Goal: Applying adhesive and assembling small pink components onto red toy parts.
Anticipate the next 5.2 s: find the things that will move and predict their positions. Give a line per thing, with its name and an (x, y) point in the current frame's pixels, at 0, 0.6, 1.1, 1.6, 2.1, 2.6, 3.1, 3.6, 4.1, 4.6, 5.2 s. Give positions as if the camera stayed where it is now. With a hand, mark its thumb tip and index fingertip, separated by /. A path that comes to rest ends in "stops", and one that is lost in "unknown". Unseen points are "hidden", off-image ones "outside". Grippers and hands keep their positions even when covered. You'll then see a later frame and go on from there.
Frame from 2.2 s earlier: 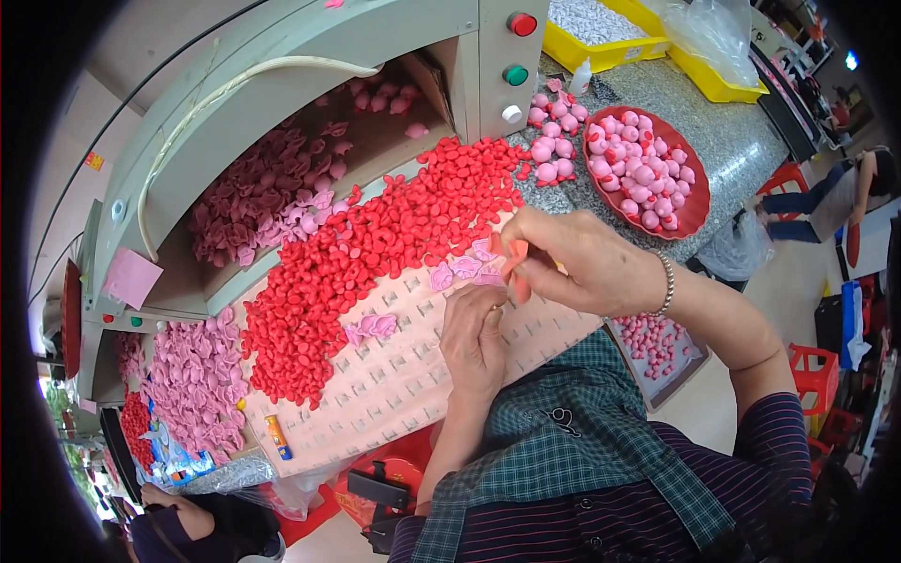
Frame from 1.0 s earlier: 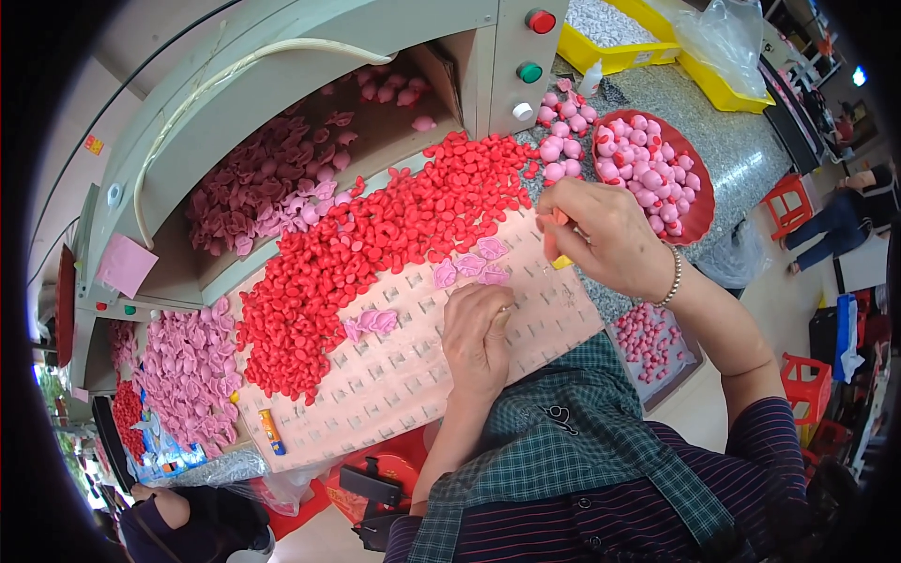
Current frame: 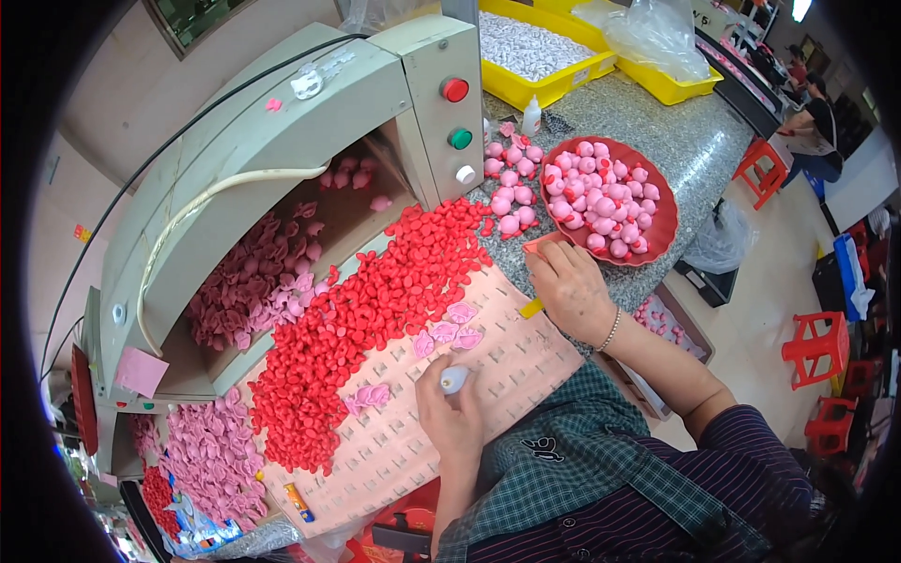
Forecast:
pink hollow toy half-shell: (460, 312) (469, 308) (489, 311) (482, 343) (488, 324) (493, 351) (499, 381) (484, 404) (490, 386) (492, 378) (493, 380)
pink domed toy half-shell: hidden hidden hidden hidden hidden hidden (408, 424) (406, 429) (381, 428) stops
left hand: (472, 375)/(446, 359) (471, 373)/(450, 355) (471, 366)/(446, 351) (372, 391)/(345, 389) (379, 386)/(369, 379) (418, 420)/(400, 410) (408, 450)/(383, 429) (421, 429)/(388, 429) (381, 420)/(360, 414) (381, 341)/(372, 332) (379, 346)/(369, 337)
right hand: (542, 280)/(536, 259) (477, 310)/(464, 299) (501, 302)/(487, 287) (492, 328)/(480, 322) (499, 304)/(484, 294) (512, 318)/(497, 303) (515, 369)/(497, 356) (496, 397)/(481, 391) (501, 384)/(485, 376) (504, 375)/(490, 369) (503, 376)/(487, 370)

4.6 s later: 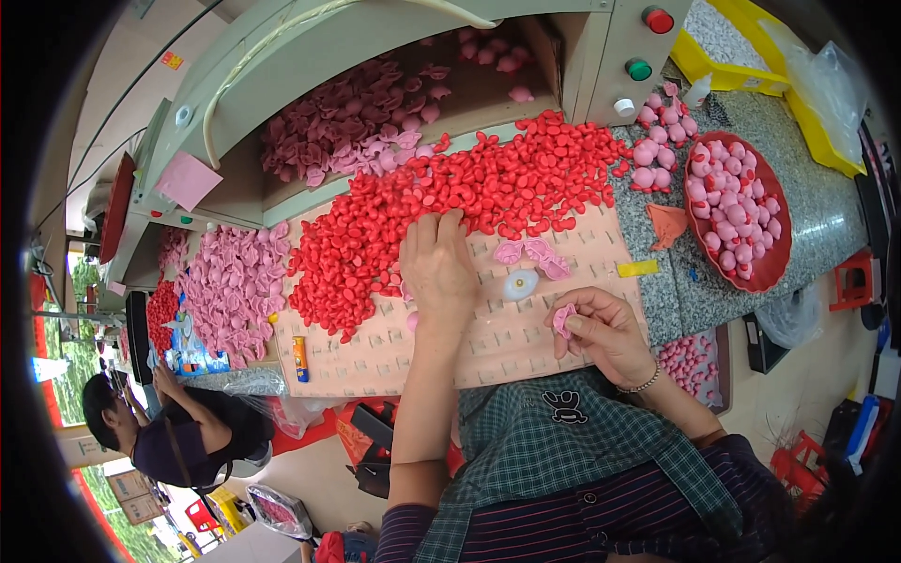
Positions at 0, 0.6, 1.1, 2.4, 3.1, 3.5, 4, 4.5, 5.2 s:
pink hollow toy half-shell: (563, 320) (562, 321) (540, 324) (520, 351) (536, 323) (531, 321) (523, 326) (524, 334) (519, 346)
red toy feet piece: hidden hidden (490, 334) (506, 347) (522, 328) (515, 324) (505, 327) (508, 334) (499, 335)
left hand: (463, 231)/(458, 218) (459, 235)/(453, 222) (484, 336)/(472, 310) (500, 343)/(503, 324) (524, 342)/(519, 314) (519, 344)/(514, 312) (516, 348)/(499, 314) (511, 347)/(503, 320) (499, 345)/(513, 339)
right hand: (572, 321)/(562, 308) (571, 322)/(559, 309) (547, 325)/(534, 313) (522, 361)/(510, 335) (537, 334)/(525, 331) (531, 332)/(524, 327) (519, 339)/(520, 326) (521, 343)/(519, 327) (522, 369)/(517, 330)

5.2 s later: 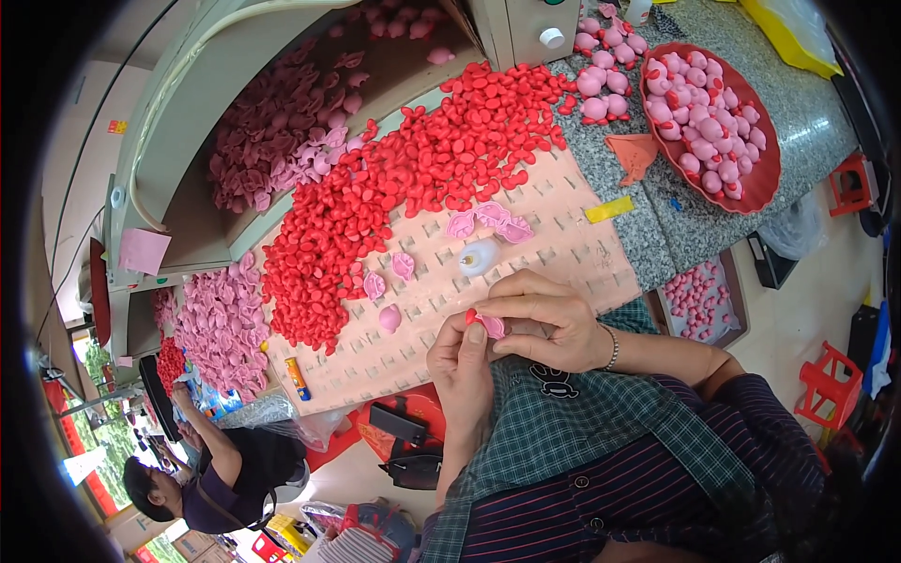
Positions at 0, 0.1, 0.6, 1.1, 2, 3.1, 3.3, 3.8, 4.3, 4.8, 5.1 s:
glue bottle with yellow nozzle: (477, 258) (477, 258) (477, 258) (477, 258) (461, 288) (447, 333) stops
pink hollow toy half-shell: (491, 325) (490, 325) (487, 322) (508, 299) (539, 266) (521, 267) (518, 271) (516, 273) (516, 276) (515, 278) (517, 283)
red toy feet piece: (470, 317) (469, 317) (467, 314) (498, 314) (543, 282) (525, 284) (523, 287) (521, 292) (522, 294) (523, 296) (529, 297)
left hand: (472, 328)/(487, 317) (471, 328)/(485, 317) (468, 324)/(484, 313) (473, 318)/(500, 308) (475, 295)/(447, 267) (447, 334)/(436, 312) (451, 330)/(440, 311) (454, 327)/(434, 314) (455, 326)/(435, 311) (455, 324)/(440, 313) (451, 320)/(436, 309)
right hand: (501, 348)/(483, 310) (500, 352)/(482, 311) (499, 354)/(478, 302) (520, 323)/(497, 283) (567, 258)/(520, 244) (546, 265)/(504, 253) (543, 268)/(500, 256) (540, 273)/(499, 262) unknown

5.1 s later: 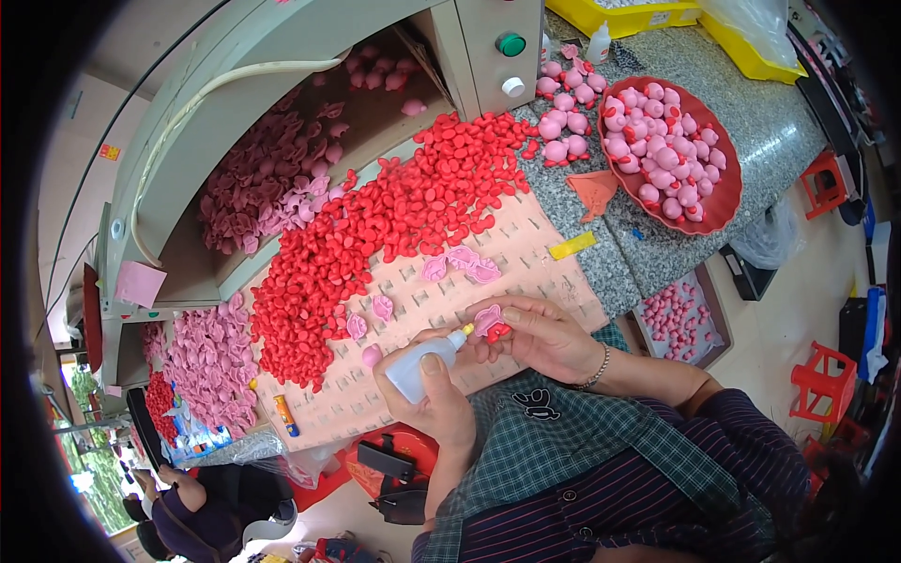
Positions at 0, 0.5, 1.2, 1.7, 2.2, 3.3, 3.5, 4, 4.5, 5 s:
glue bottle with yellow nozzle: (424, 365) (420, 364) (418, 363) (422, 373) (424, 373) (437, 379) (439, 378) stops
pink hollow toy half-shell: (487, 320) (489, 322) (489, 321) (487, 319) (487, 318) (492, 306) (491, 303) (494, 296) stops
red toy feet piece: (498, 332) (502, 333) (502, 332) (494, 334) (494, 334) (496, 322) (495, 318) (497, 312) stops
left hand: (426, 355)/(413, 346) (419, 354)/(411, 348) (418, 354)/(408, 346) (428, 367)/(410, 357) (432, 364)/(412, 355) (452, 365)/(422, 365) stops
right hand: (509, 308)/(471, 309) (509, 309)/(471, 314) (510, 307)/(472, 315) (510, 315)/(474, 309) (508, 316)/(473, 310) (513, 304)/(480, 294) (515, 301)/(480, 288) (519, 294)/(483, 281) unknown

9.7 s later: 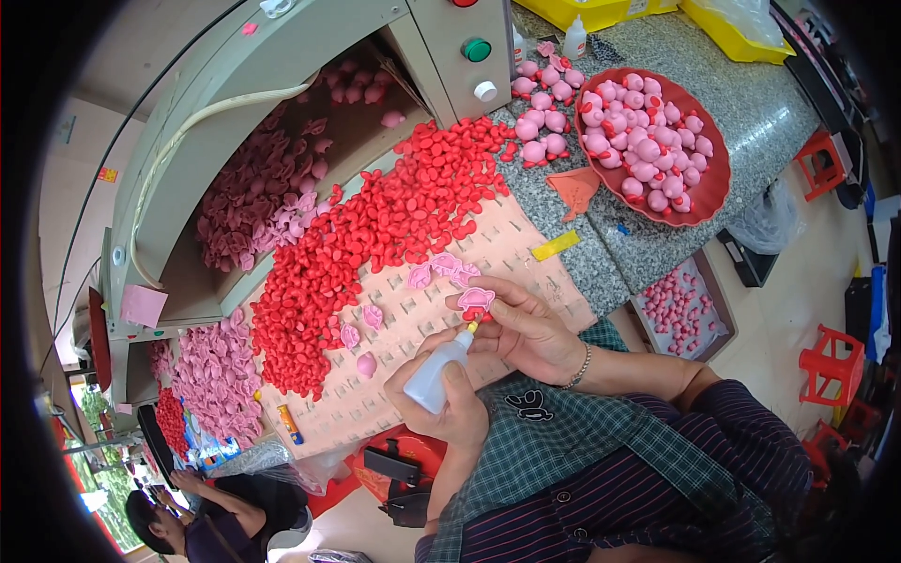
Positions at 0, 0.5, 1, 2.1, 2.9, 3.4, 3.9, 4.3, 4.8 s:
glue bottle with yellow nozzle: (438, 372) (434, 373) (435, 376) (440, 376) (387, 353) (433, 320) (427, 311) stops
pink hollow toy half-shell: (476, 298) (475, 298) (476, 296) (476, 289) (488, 291) (506, 293) (496, 293) (489, 309) (470, 330)
pink domed toy half-shell: (366, 365) (366, 365) (366, 365) (366, 365) (366, 365) (366, 365) (366, 365) (385, 360) (394, 356)
red toy feet piece: (476, 314) (475, 313) (478, 312) (476, 305) (491, 306) (510, 309) (500, 307) (493, 324) (477, 343)
left hand: (449, 361)/(421, 358) (446, 358)/(420, 356) (446, 362)/(420, 360) (452, 362)/(425, 361) (370, 362)/(376, 339) (458, 312)/(423, 303) (439, 336)/(401, 325) (385, 369)/(368, 354) (406, 357)/(383, 356)
right hand: (498, 301)/(470, 279) (498, 302)/(470, 278) (498, 299)/(471, 276) (500, 295)/(473, 272) (511, 293)/(482, 268) (529, 291)/(501, 273) (518, 296)/(490, 270) (510, 312)/(480, 287) (493, 331)/(462, 309)

